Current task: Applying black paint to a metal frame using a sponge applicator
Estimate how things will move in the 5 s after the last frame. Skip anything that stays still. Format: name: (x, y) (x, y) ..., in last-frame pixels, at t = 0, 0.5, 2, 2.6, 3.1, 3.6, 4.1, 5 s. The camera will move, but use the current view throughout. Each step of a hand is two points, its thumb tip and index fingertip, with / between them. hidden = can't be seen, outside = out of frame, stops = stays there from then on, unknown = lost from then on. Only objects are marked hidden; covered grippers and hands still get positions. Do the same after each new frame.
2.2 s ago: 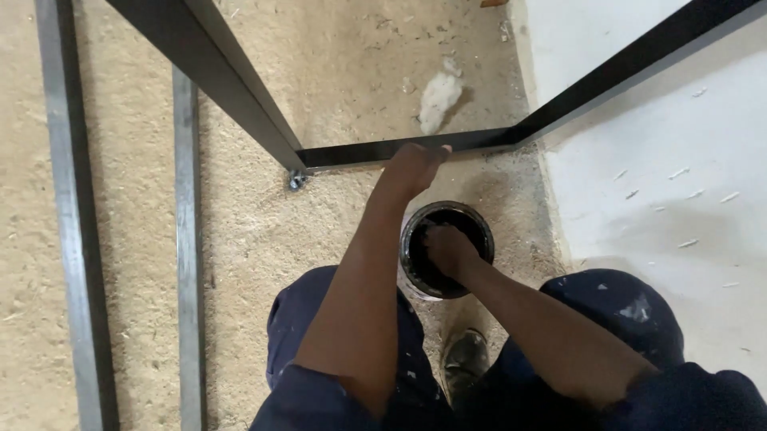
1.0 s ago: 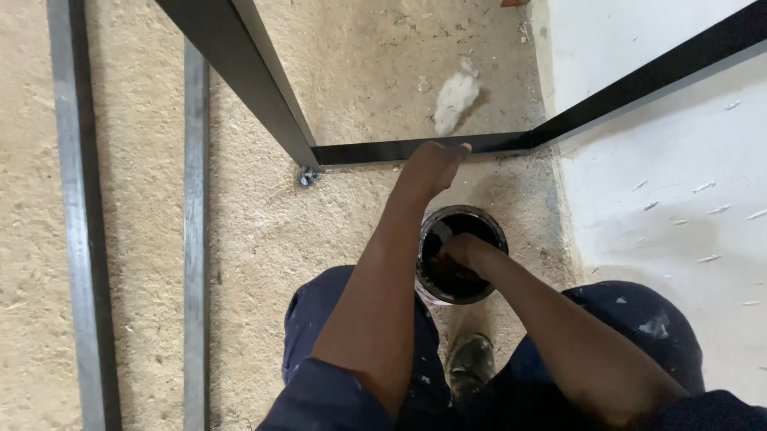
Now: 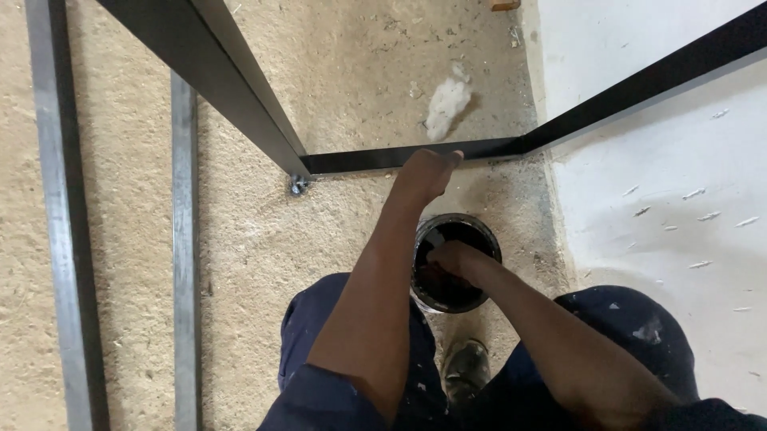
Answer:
right hand: (415, 271)/(437, 258) (455, 275)/(449, 259) (448, 258)/(443, 267) (433, 264)/(437, 266) (418, 258)/(428, 254) (447, 250)/(443, 260) (448, 257)/(436, 268) (420, 250)/(429, 262)

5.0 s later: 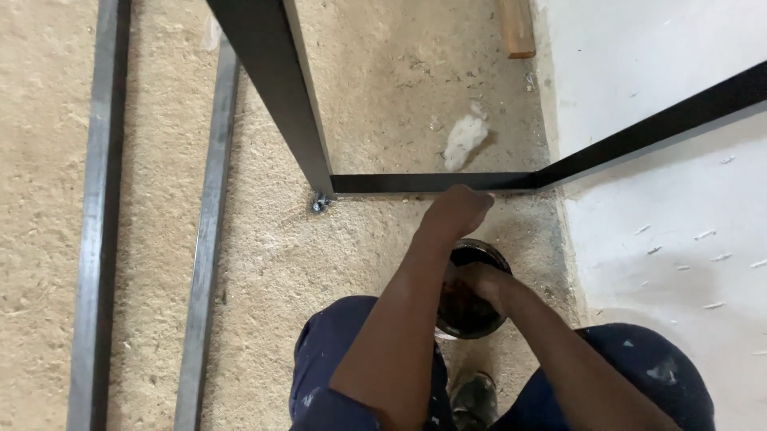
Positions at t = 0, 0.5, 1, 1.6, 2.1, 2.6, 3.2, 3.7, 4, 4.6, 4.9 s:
paint-soaked orange sponge: (455, 291) (363, 184) (465, 174) (405, 176) (544, 223) (487, 201) (505, 173) (519, 168) (508, 174) (354, 174) (350, 166)
left hand: (478, 201)/(480, 207) (293, 220)/(299, 233) (278, 219)/(283, 225) (379, 212)/(380, 226) (446, 196)/(442, 212) (452, 195)/(449, 209) (432, 235)/(418, 254) (442, 226)/(426, 241) (434, 226)/(409, 230) (381, 256)/(363, 264) (382, 248)/(362, 257)
right hand: (444, 274)/(451, 287) (353, 189)/(361, 183) (464, 175)/(468, 181) (406, 185)/(411, 190) (547, 219)/(556, 227) (496, 194)/(490, 195) (502, 167)/(505, 165) (508, 164)/(514, 166) (495, 169)/(497, 167) (361, 166)/(342, 172) (351, 163)/(341, 165)

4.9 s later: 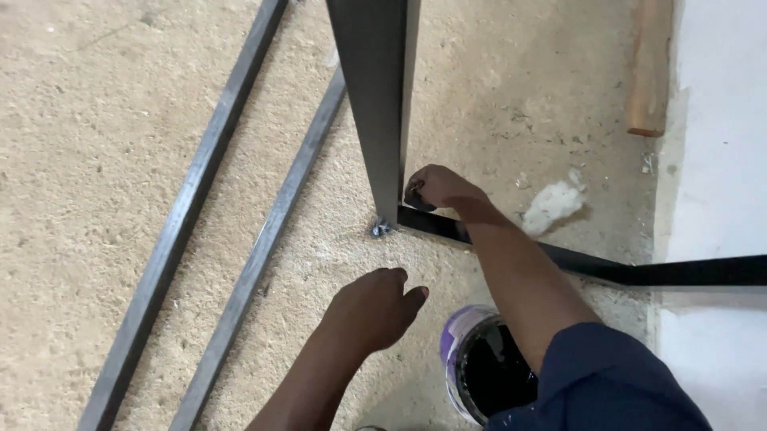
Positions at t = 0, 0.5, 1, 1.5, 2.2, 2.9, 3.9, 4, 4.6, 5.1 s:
paint-soaked orange sponge: (417, 196) (527, 239) (511, 385) (536, 349) (568, 304) (428, 275) (609, 276) (611, 278) (534, 331) (500, 379)
left hand: (421, 291)/(399, 292) (440, 265)/(429, 267) (519, 274)/(511, 280) (485, 236)/(482, 245) (464, 225)/(463, 232) (438, 214)/(438, 215) (484, 228)/(475, 236) (479, 224)/(468, 233) (474, 222)/(468, 224) (461, 218)/(455, 220)
right hand: (419, 193)/(409, 193) (535, 229)/(536, 237) (505, 370)/(512, 386) (505, 355)/(511, 371) (577, 295)/(572, 298) (420, 256)/(430, 250) (609, 268)/(611, 275) (607, 269)/(614, 276) (533, 303)/(525, 303) (494, 361)/(501, 380)

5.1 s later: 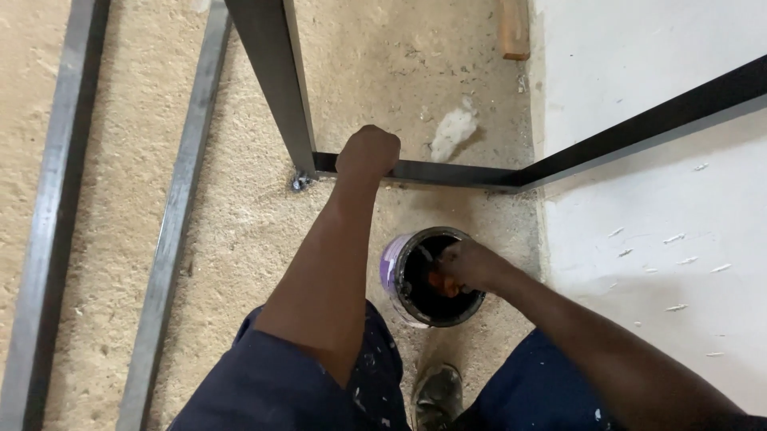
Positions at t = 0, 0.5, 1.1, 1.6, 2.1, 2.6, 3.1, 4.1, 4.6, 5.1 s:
paint-soaked orange sponge: (442, 280) (432, 292) (428, 284) (448, 329) (439, 300) (432, 275) (435, 287) (440, 304) (438, 312) (460, 316)
left hand: (383, 148)/(378, 153) (356, 148)/(354, 156) (371, 146)/(369, 151) (375, 165)/(377, 163) (408, 172)/(417, 169) (416, 167)/(414, 181) (426, 168)/(419, 182) (433, 168)/(421, 185) (437, 177)/(427, 190) (451, 187)/(433, 194)
right hand: (435, 268)/(443, 282) (419, 281)/(432, 283) (422, 281)/(431, 292) (437, 318)/(440, 319) (434, 264)/(443, 273) (422, 271)/(439, 280) (432, 275)/(439, 290) (417, 282)/(424, 288) (431, 296)/(435, 296) (449, 313)/(458, 312)

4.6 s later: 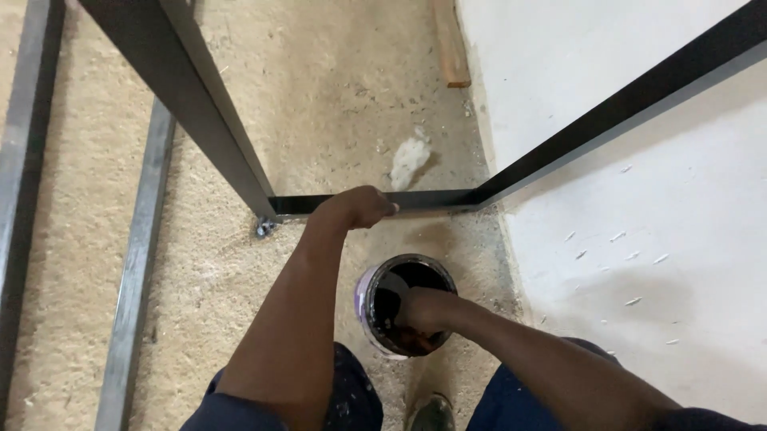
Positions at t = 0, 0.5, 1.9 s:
paint-soaked orange sponge: (410, 335) (430, 336) (509, 233)
left hand: (387, 205)/(381, 218) (400, 214)/(386, 222) (607, 237)/(585, 225)
right hand: (400, 321)/(405, 319) (418, 336)/(428, 333) (508, 230)/(512, 231)

